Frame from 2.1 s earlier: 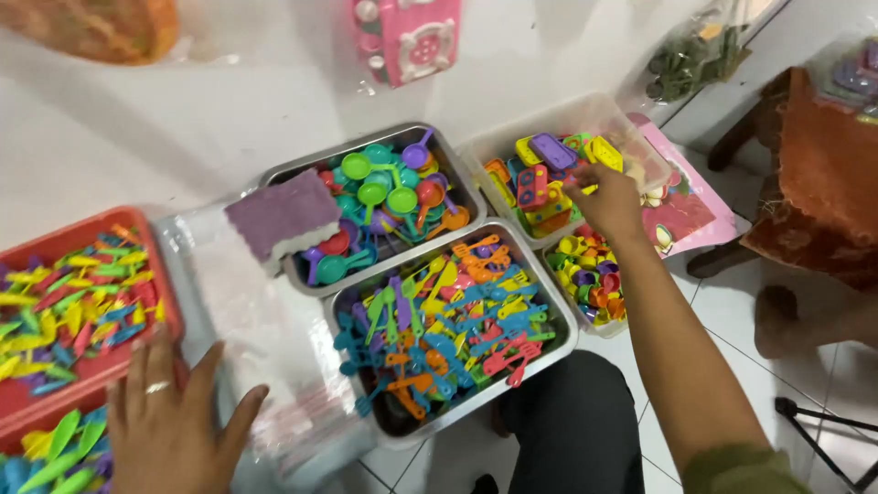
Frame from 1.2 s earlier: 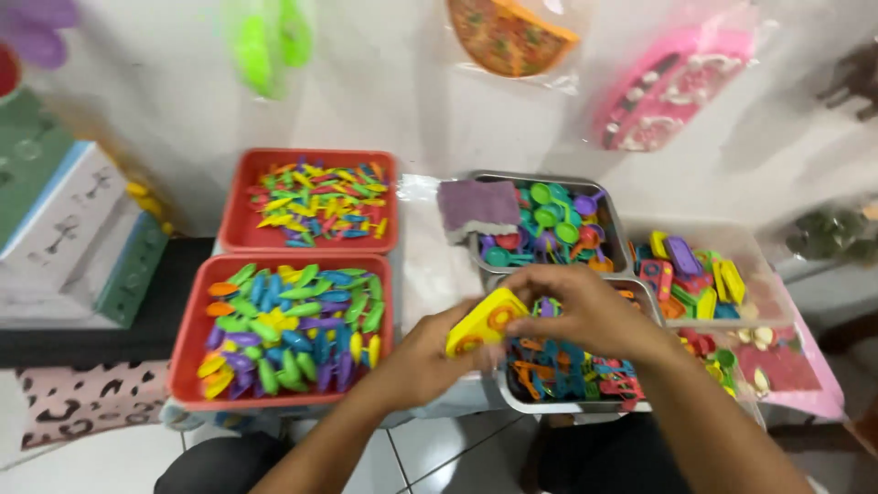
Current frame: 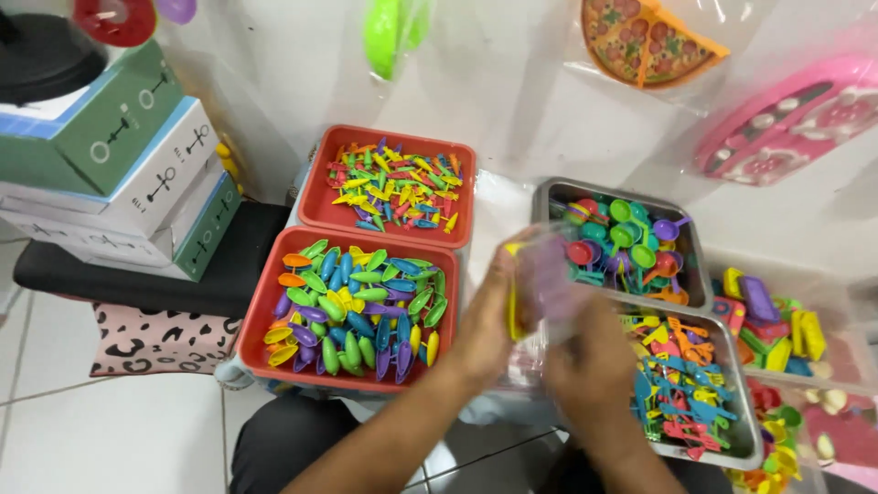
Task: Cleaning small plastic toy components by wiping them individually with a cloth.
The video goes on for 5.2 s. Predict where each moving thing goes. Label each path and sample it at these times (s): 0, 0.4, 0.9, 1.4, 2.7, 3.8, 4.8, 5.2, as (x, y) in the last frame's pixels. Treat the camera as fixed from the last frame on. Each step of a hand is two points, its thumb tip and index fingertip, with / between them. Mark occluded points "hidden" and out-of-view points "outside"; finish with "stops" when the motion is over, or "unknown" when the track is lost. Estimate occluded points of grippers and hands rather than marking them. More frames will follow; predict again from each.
purple and grey cloth: (549, 279) (526, 301) (540, 264) (517, 287) (495, 304) (496, 301) (481, 321) (477, 316)
yellow toy stove: (516, 291) (553, 251) (530, 319) hidden (522, 255) hidden (519, 271) (524, 266)
left hand: (502, 257)/(539, 228) (542, 263)/(572, 239) (527, 296)/(522, 270) (550, 297)/(567, 256) (487, 246)/(532, 234) (510, 272)/(532, 258) (485, 254)/(537, 246) (499, 246)/(537, 234)
right hand: (569, 343)/(559, 295) (560, 335)/(554, 295) (565, 303)/(576, 277) (545, 334)/(538, 298) (542, 350)/(529, 297) (521, 364)/(522, 292) (521, 346)/(519, 297) (513, 349)/(517, 333)

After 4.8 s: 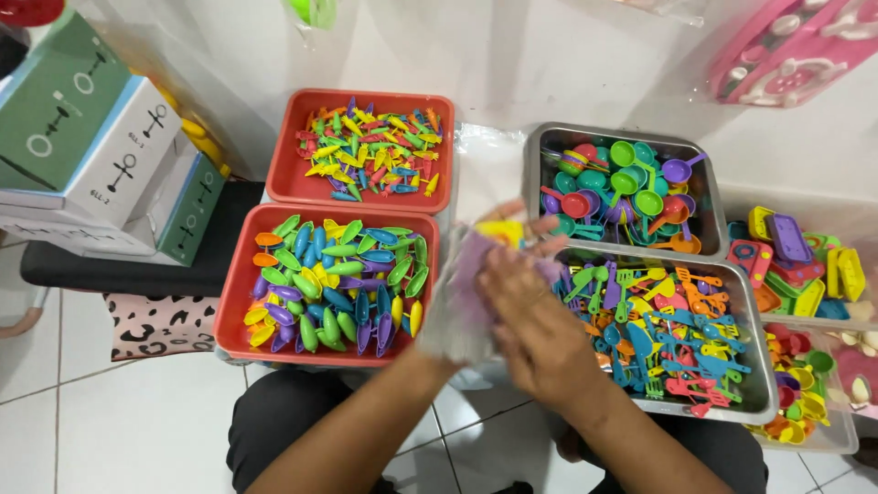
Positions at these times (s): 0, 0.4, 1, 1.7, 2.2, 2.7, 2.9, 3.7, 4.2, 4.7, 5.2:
purple and grey cloth: (469, 291) (466, 286) (591, 243) (542, 282) (531, 288) (555, 261) (582, 247) (573, 247) (529, 237) (541, 264) (530, 255)
yellow toy stove: (501, 236) (504, 231) (571, 291) (520, 247) (502, 251) (482, 256) (493, 256) (484, 253) (487, 268) (502, 287) (496, 285)
left hand: (461, 220)/(520, 207) (472, 211)/(520, 194) (595, 318)/(576, 231) (554, 268)/(509, 184) (485, 240)/(497, 200) (479, 231)/(498, 185) (471, 221)/(511, 187) (476, 230)/(473, 199) (513, 239)/(519, 218) (505, 260)/(523, 239) (499, 251)/(518, 238)
right hand: (497, 320)/(489, 267) (490, 323)/(492, 306) (638, 264)/(578, 234) (547, 302)/(505, 280) (523, 330)/(501, 352) (547, 291)/(542, 261) (575, 276)/(567, 264) (557, 262)/(563, 251) (538, 306)/(525, 245) (564, 256)/(559, 247) (512, 299)/(513, 288)

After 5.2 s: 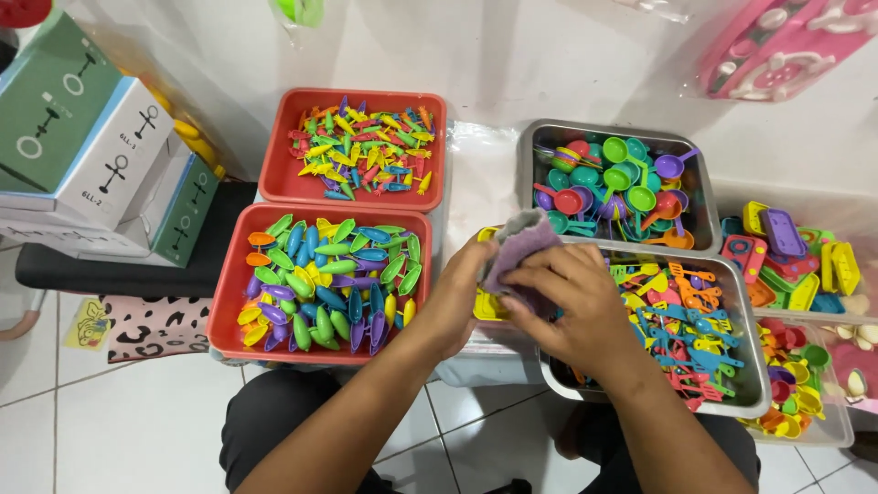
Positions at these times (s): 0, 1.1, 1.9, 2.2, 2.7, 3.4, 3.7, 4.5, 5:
purple and grey cloth: (521, 251) (525, 242) (524, 261) (516, 263) (528, 262) (526, 243) (523, 287) (528, 265) (504, 302)
yellow toy stove: (488, 281) (494, 261) (499, 264) (499, 258) (495, 264) (498, 271) (509, 235) (487, 255) (488, 249)
left hand: (491, 247)/(510, 234) (467, 217)/(513, 206) (475, 222)/(529, 210) (475, 221)/(533, 217) (470, 218)/(523, 210) (484, 225)/(533, 212) (498, 241)/(524, 202) (462, 219)/(509, 200) (459, 219)/(506, 197)
right hand: (504, 295)/(505, 284) (519, 275)/(508, 258) (514, 280)/(498, 270) (506, 287)/(493, 276) (526, 283)/(519, 266) (533, 272)/(521, 255) (521, 276)/(507, 257) (529, 286)/(517, 271) (498, 313)/(485, 308)

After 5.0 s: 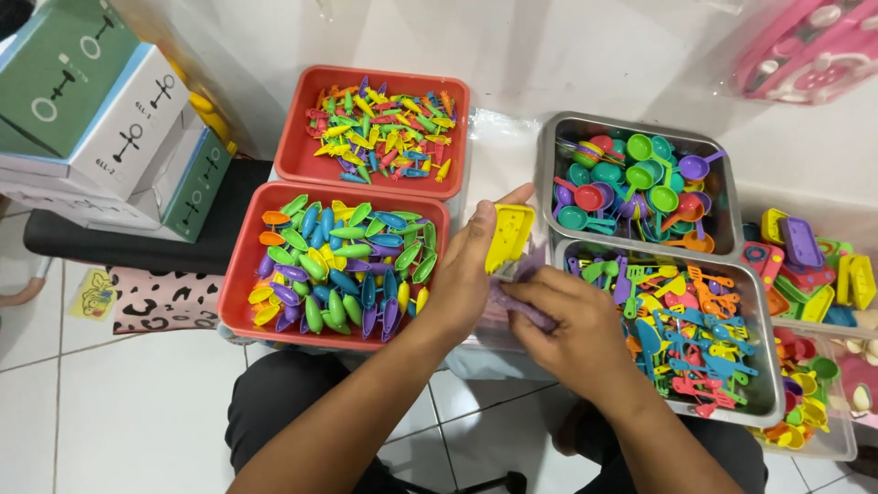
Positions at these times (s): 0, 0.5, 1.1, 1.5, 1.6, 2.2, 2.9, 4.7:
purple and grey cloth: (521, 294) (530, 283) (520, 307) (542, 297) (532, 260) (536, 266) (589, 276) (355, 207)
yellow toy stove: (508, 237) (510, 240) (502, 241) (508, 248) (520, 227) (530, 232) (470, 243) (470, 243)
left hand: (480, 205)/(528, 185) (483, 210)/(531, 181) (472, 204)/(523, 177) (482, 208)/(529, 181) (492, 212)/(540, 188) (507, 216)/(551, 198) (580, 271)/(548, 181) (301, 192)/(318, 180)
right hand: (514, 304)/(501, 298) (534, 287)/(522, 274) (520, 297)/(508, 286) (559, 280)/(555, 266) (523, 288)/(514, 278) (524, 286)/(514, 277) (601, 253)/(599, 229) (793, 372)/(796, 361)

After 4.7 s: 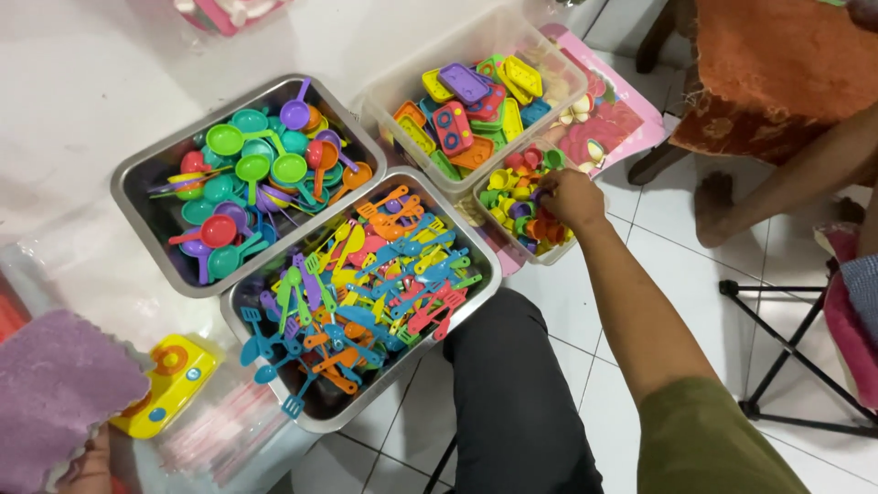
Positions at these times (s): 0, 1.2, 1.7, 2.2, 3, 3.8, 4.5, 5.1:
purple and grey cloth: (62, 391) (42, 428) (72, 375) (31, 379) (58, 401) (27, 399) (73, 394) (29, 360)
small purple toy pot: hidden (35, 402) (149, 333) (120, 350) (102, 357) (117, 342) (82, 356) (141, 344)
left hand: outside outside/(57, 386) (113, 419)/(136, 408) (41, 410)/(95, 376) outside/(66, 343) (77, 428)/outside (10, 398)/(70, 390) (50, 415)/(120, 429)
right hand: (544, 201)/(542, 189) (24, 433)/outside (129, 372)/(111, 317) (123, 375)/(71, 340) (93, 389)/(57, 342) (110, 373)/(77, 324) (65, 396)/(29, 340) (125, 383)/(103, 332)

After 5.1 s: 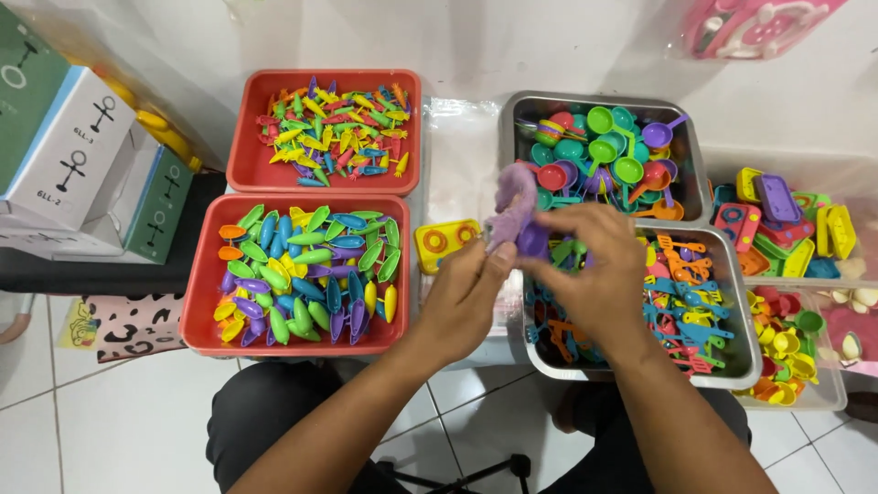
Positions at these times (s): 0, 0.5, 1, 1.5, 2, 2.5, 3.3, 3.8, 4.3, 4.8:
purple and grey cloth: (512, 209) (505, 237) (524, 225) (530, 267) (544, 297) (419, 203) (267, 167) (294, 165) (350, 164) (400, 170)
yellow toy stove: (447, 244) (447, 244) (447, 244) (447, 244) (447, 244) (447, 244) (451, 176) stops
small purple toy pot: (532, 242) (526, 246) (561, 229) (551, 249) (525, 243) (499, 238) (479, 181) (488, 194) stops
left hand: (504, 250)/(505, 287) (486, 228)/(501, 272) (514, 251)/(503, 298) (520, 261)/(532, 235) (523, 276)/(537, 253) (367, 172)/(411, 155) (177, 147)/(241, 118) (234, 158)/(267, 143) (294, 158)/(318, 136) (361, 159)/(387, 140)
right hand: (512, 259)/(535, 219) (518, 266)/(527, 222) (534, 254)/(578, 223) (533, 280)/(554, 229) (542, 284)/(541, 242) (500, 267)/(495, 212) (459, 206)/(461, 144) (483, 167)/(489, 127) (595, 169)/(604, 156) (605, 158)/(603, 145)

